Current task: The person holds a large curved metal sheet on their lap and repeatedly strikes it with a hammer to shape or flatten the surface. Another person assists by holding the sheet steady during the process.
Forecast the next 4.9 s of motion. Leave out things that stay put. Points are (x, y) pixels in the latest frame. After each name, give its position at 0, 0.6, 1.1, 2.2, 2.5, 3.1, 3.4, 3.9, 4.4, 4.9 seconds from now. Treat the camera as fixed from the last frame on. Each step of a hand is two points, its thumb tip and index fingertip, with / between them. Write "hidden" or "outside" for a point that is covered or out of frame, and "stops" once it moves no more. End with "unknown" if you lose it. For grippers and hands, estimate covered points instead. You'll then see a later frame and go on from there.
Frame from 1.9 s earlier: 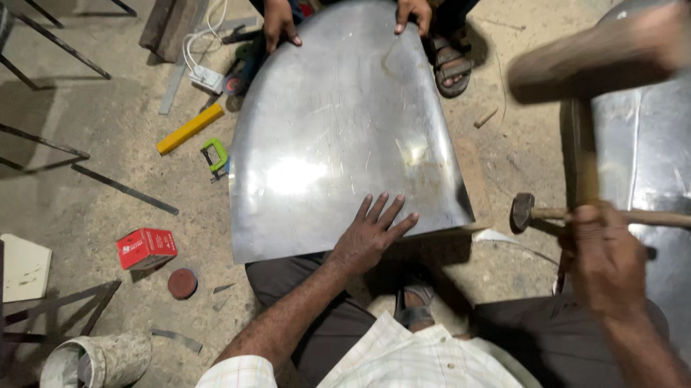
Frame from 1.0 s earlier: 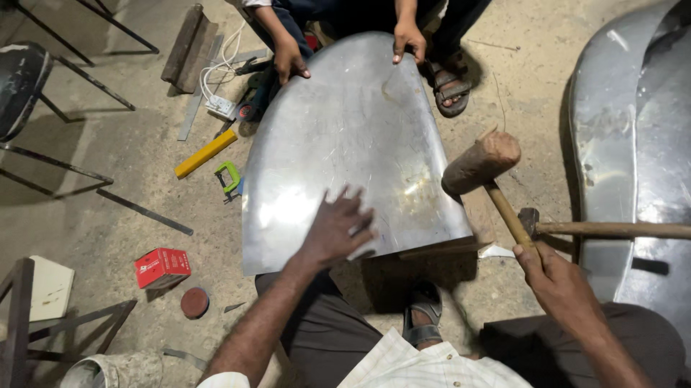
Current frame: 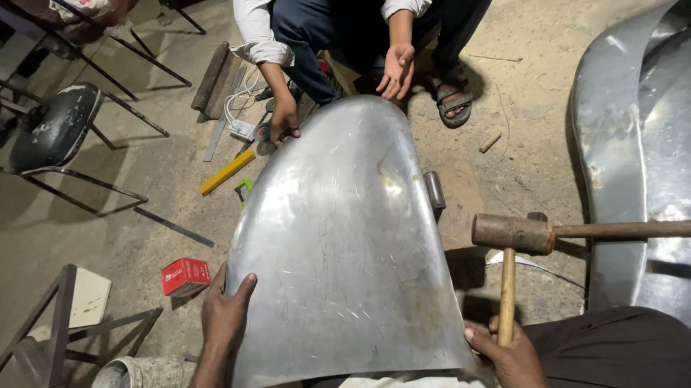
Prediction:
large curved metal sheet: (345, 248) (364, 260) (368, 256) (368, 250) (370, 250) (366, 252) (364, 254) (368, 255) (367, 250) (364, 246)
wooden mallet: (510, 255) (531, 277) (527, 243) (595, 144) (520, 134) (517, 145) (617, 130) (525, 147) (493, 189) (529, 144)
left hand: (254, 276)/(231, 262) (270, 303)/(245, 294) (286, 245)/(269, 243) (289, 250)/(273, 243) (290, 247)/(271, 241) (288, 249)/(273, 244) (287, 250)/(272, 247) (287, 249)/(272, 246) (286, 251)/(268, 251) (283, 249)/(257, 248)
right hand: (470, 319)/(486, 313) (512, 373)/(529, 368) (536, 317)/(535, 323) (559, 237)/(544, 249) (553, 223)/(552, 241) (537, 209)/(531, 222) (590, 203)/(561, 216) (540, 215)/(525, 242) (547, 245)/(545, 259) (546, 229)/(559, 254)

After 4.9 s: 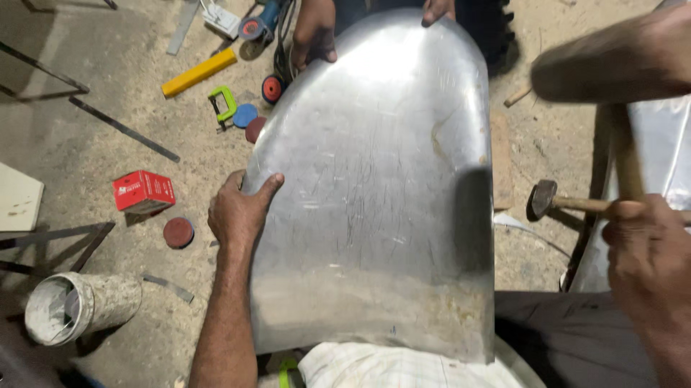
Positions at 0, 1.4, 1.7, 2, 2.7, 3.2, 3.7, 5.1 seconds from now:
large curved metal sheet: (375, 189) (362, 178) (367, 178) (366, 182) (360, 181) (371, 193) (351, 216) (371, 219)
wooden mallet: (621, 102) (531, 169) (565, 179) (571, 161) (591, 109) (550, 170) (513, 183) (508, 90)
left hand: (281, 179)/(245, 173) (270, 158)/(234, 126) (272, 165)/(242, 135) (273, 168)/(243, 138) (269, 170)/(243, 141) (269, 169)/(244, 144) (247, 184)/(216, 164) (278, 202)/(244, 183)
right hand: (611, 206)/(602, 233) (550, 232)/(570, 236) (561, 233)/(581, 235) (569, 225)/(583, 226) (582, 189)/(578, 200) (492, 230)/(505, 230) (468, 265)/(486, 260) (549, 193)/(559, 205)

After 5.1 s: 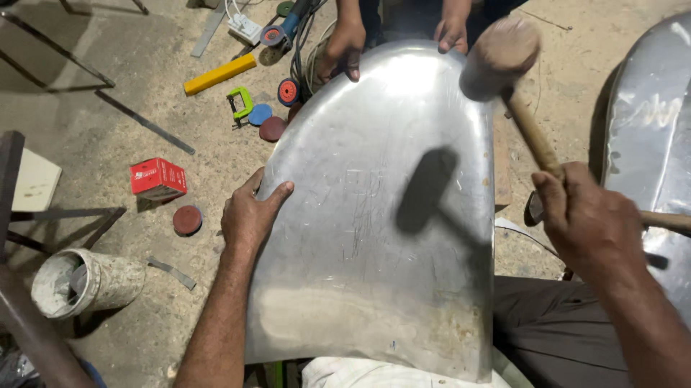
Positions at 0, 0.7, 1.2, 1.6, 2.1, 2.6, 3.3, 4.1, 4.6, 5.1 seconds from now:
large curved metal sheet: (378, 210) (380, 210) (381, 213) (376, 212) (365, 204) (358, 204) (369, 203) (367, 200) (365, 204) (372, 204)
wooden mallet: (510, 92) (479, 120) (496, 63) (509, 79) (516, 106) outside (627, 86) (604, 71) (637, 95) (527, 123)
right hand: (546, 185)/(555, 199) (536, 187)/(562, 196) (545, 154)/(564, 165) (548, 161)/(553, 175) (567, 195)/(553, 212) (673, 225)/(616, 214) (615, 193)/(589, 214) (600, 185)/(586, 204) (604, 193)/(582, 198) (560, 190)/(546, 217)

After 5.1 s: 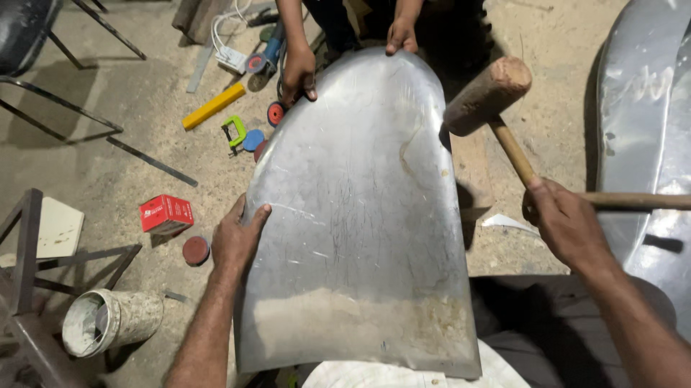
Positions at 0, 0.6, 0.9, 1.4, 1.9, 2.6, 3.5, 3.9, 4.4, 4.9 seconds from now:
large curved metal sheet: (358, 216) (355, 213) (357, 212) (355, 216) (349, 217) (323, 226) (330, 222) (329, 221) (332, 220) (323, 226)
wooden mallet: (494, 119) (584, 83) (476, 115) (504, 119) (525, 184) (413, 274) (659, 128) (644, 98) (615, 113) (487, 109)
left hand: (270, 209)/(250, 191) (266, 213)/(247, 198) (271, 211)/(243, 197) (272, 219)/(236, 203) (249, 245)/(238, 260) (201, 208)/(194, 240) (227, 213)/(204, 244) (229, 216)/(208, 247) (229, 219)/(208, 246) (224, 218)/(201, 245)
right hand: (536, 183)/(528, 211) (581, 174)/(557, 203) (548, 173)/(561, 194) (520, 208)/(535, 216) (452, 260)/(469, 262) (398, 326)/(398, 333) (580, 243)/(567, 231) (594, 220)/(564, 225) (577, 189)/(556, 204) (538, 177)/(547, 197)

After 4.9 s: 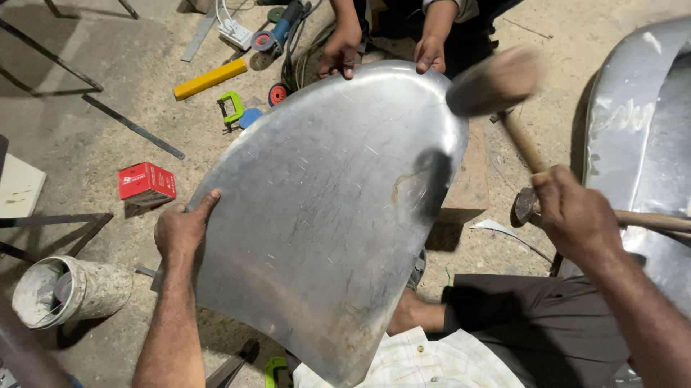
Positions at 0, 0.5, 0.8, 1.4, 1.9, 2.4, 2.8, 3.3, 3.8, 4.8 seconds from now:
large curved metal sheet: (322, 210) (323, 210) (320, 212) (317, 206) (314, 210) (321, 208) (315, 209) (303, 209) (311, 207) (312, 207)
wooden mallet: (505, 110) (489, 97) (464, 107) (622, 122) (561, 126) (471, 120) (491, 165) (452, 200) (496, 204) (530, 79)
left hand: (222, 189)/(191, 215) (225, 186)/(193, 210) (226, 187)/(192, 210) (223, 191)/(192, 221) (222, 189)/(193, 218) (221, 193)/(194, 214) (238, 280)/(189, 304) (183, 255)/(203, 277) (199, 235)/(214, 261) (201, 256)/(214, 259)
right hand: (547, 179)/(550, 199) (535, 161)/(537, 180) (521, 170)/(531, 188) (573, 210)/(546, 225) (552, 190)/(539, 203) (516, 183)/(523, 197) (454, 217)/(462, 218) (415, 246)/(425, 251) (506, 272)/(493, 287) (578, 188)/(568, 209)

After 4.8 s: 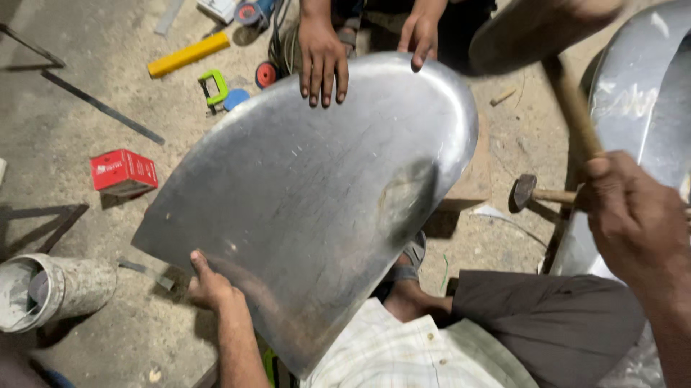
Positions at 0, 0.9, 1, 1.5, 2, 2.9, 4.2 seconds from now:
large curved metal sheet: (308, 194) (310, 189) (312, 187) (305, 190) (309, 184) (312, 185) (323, 186)
wooden mallet: (551, 59) (637, 79) (566, 122) (482, 146) (509, 95) outside (518, 170)
left hand: (191, 250)/(206, 252) (193, 247)/(211, 253) (193, 248)/(210, 256) (191, 248)/(209, 253) (192, 242)/(210, 249) (193, 251)/(220, 254) (374, 231)/(337, 190)
right hand: (597, 177)/(581, 198) (598, 187)/(594, 200) (576, 194)/(586, 199) (550, 218)/(570, 234) (560, 194)/(562, 213) (664, 136)/(646, 153) (518, 233)/(521, 252)

